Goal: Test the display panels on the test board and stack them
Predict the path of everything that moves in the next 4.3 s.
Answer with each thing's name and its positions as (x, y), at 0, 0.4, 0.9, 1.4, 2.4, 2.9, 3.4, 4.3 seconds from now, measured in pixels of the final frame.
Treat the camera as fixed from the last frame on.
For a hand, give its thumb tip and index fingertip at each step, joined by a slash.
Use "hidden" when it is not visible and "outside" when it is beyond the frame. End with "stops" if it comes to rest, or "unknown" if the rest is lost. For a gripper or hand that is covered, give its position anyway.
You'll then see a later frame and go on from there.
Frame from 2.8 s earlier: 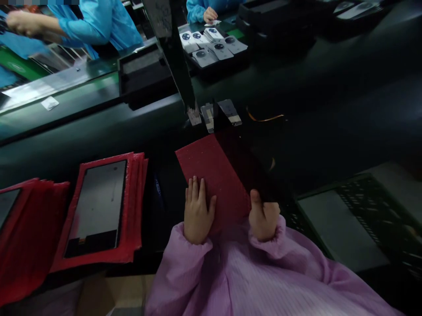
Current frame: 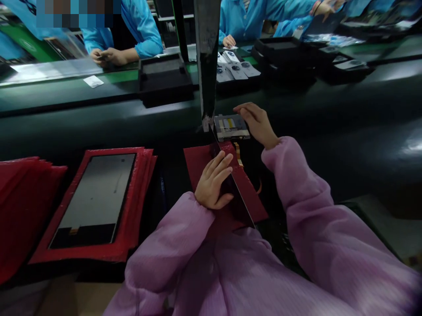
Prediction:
display panel: (234, 186) (234, 184) (234, 181) (230, 175) (232, 179) (236, 178) (237, 168) (233, 172)
left hand: (234, 199)/(234, 167) (233, 199)/(236, 162) (215, 167)/(208, 148) (214, 164)/(202, 143) (202, 139)/(220, 142) (202, 139)/(221, 142) (173, 152)/(203, 155) unknown
right hand: (240, 109)/(230, 111) (214, 133)/(204, 119) (213, 134)/(205, 116) (212, 133)/(204, 117) (326, 237)/(314, 207) (251, 221)/(245, 223) (276, 185)/(278, 193) (278, 185)/(275, 188)

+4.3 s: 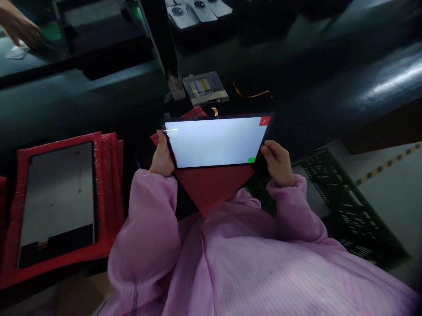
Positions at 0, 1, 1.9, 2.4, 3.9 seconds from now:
right hand: (262, 145)/(259, 148) (213, 157)/(204, 150) (201, 151)/(200, 134) (211, 153)/(209, 139) (261, 158)/(262, 150)

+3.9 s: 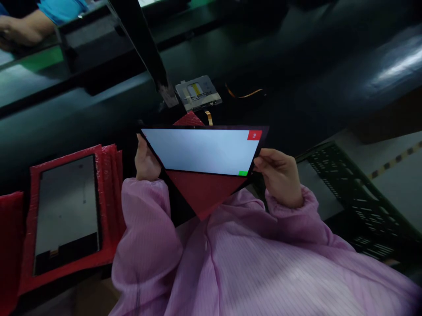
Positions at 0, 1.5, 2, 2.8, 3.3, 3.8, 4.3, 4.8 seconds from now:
display panel: (204, 150) (192, 167) (194, 170) (194, 174) (195, 174) (187, 176) (182, 173) (180, 173)
long orange flex cable: (210, 118) (210, 118) (210, 118) (210, 118) (210, 118) (210, 118) (221, 145) (219, 144)
left hand: (137, 134)/(153, 132) (133, 110)/(157, 115) (132, 115)/(156, 117) (134, 115)/(156, 118) (131, 116)/(156, 118) (127, 121)/(152, 121) (110, 123)/(151, 123) (112, 119)/(151, 123)

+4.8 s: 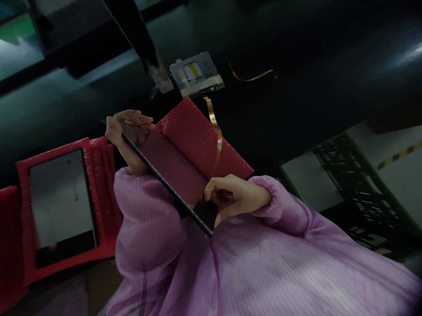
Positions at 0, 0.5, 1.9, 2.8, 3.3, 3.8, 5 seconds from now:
display panel: (173, 176) (172, 176) (187, 177) (188, 170) (200, 151) hidden (190, 158)
left hand: (86, 112)/(138, 115) (76, 116)/(138, 116) (103, 113)/(139, 113) (111, 114)/(146, 105) unknown
right hand: (218, 234)/(209, 204) (215, 232)/(219, 206) (227, 201)/(212, 165) (211, 202)/(197, 174) (214, 191)/(213, 180) unknown

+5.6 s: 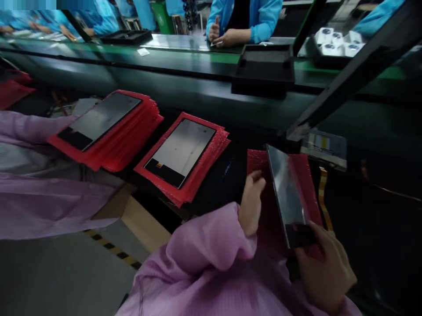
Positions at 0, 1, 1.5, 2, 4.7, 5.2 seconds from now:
display panel: (290, 195) (282, 193) (274, 188) (190, 138) (179, 150) (179, 150)
red bubble-wrap sleeve: (282, 202) (281, 197) (266, 201) (189, 162) (181, 154) (181, 154)
left hand: (262, 178)/(263, 171) (265, 201)/(263, 191) (253, 207)/(246, 179) (154, 155)/(151, 159) unknown
right hand: (298, 232)/(310, 221) (281, 233)/(290, 218) (287, 248)/(313, 236) (268, 231)/(271, 215) (183, 209)/(193, 177) (187, 201)/(197, 174)

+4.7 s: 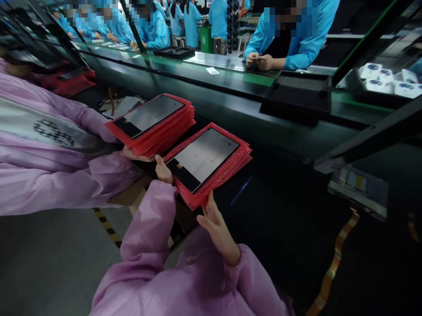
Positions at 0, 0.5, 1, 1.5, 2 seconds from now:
right hand: (197, 215)/(209, 186) (201, 208)/(214, 184) (204, 209)/(215, 186) (205, 211)/(214, 187) (205, 213)/(214, 188)

